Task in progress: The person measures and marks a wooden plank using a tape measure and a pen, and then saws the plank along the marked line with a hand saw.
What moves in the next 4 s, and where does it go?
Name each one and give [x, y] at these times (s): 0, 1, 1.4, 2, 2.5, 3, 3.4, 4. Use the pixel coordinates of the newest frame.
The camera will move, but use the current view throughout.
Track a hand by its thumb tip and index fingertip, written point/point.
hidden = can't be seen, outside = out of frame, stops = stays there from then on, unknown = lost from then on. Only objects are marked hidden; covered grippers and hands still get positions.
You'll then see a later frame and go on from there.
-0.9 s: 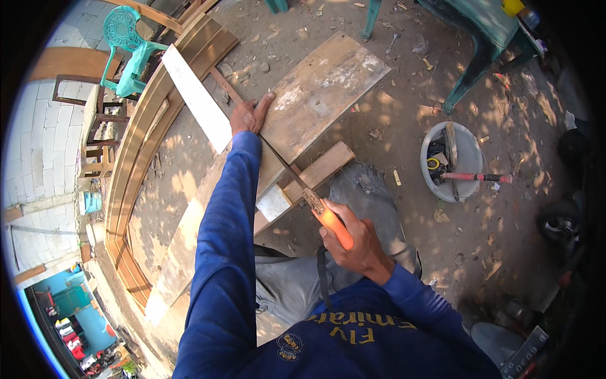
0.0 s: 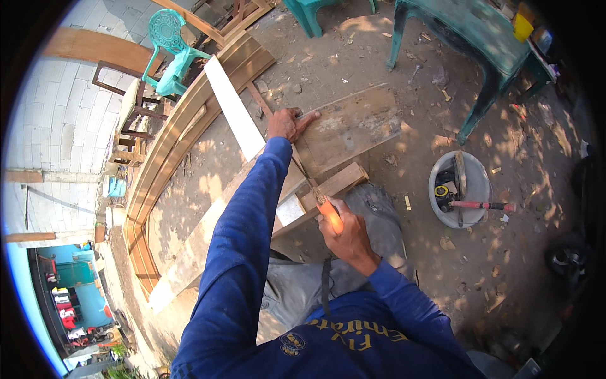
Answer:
hand saw with orange handle: [314, 189] [354, 191] [306, 223] [284, 237] [270, 239] [261, 237] [239, 216] [275, 241]
short wooden plank offcut with white paint stains: [348, 128] [215, 191] [231, 234] [236, 233] stops
left hand: [316, 117]/[296, 121] [209, 230]/[224, 227] [263, 240]/[278, 238] [244, 199]/[225, 194] [244, 202]/[228, 201] [240, 204]/[225, 204] stops
right hand: [322, 225]/[329, 202] [389, 239]/[384, 212] [342, 263]/[340, 232] [313, 272]/[311, 246] [297, 274]/[295, 248] [283, 266]/[281, 241] [267, 246]/[262, 221] [296, 267]/[290, 243]

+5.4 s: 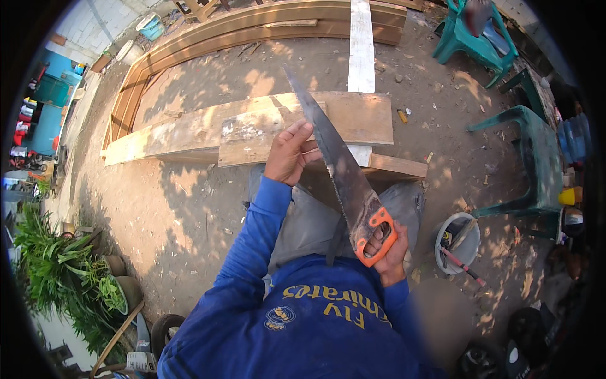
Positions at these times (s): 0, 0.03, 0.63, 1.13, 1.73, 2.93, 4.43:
hand saw with orange handle: [345, 177] [346, 178] [350, 182] [346, 193] [349, 192] [332, 208] [312, 219]
left hand: [310, 125]/[317, 120] [310, 125]/[316, 120] [315, 133]/[318, 127] [316, 121]/[324, 115] [315, 130]/[315, 126] [293, 132]/[304, 121] [242, 103]/[251, 98]
right hand: [399, 219]/[385, 234] [399, 219]/[384, 233] [397, 221]/[384, 216] [376, 230]/[361, 228] [367, 238]/[350, 251] [354, 246]/[339, 251] [340, 251]/[327, 239]

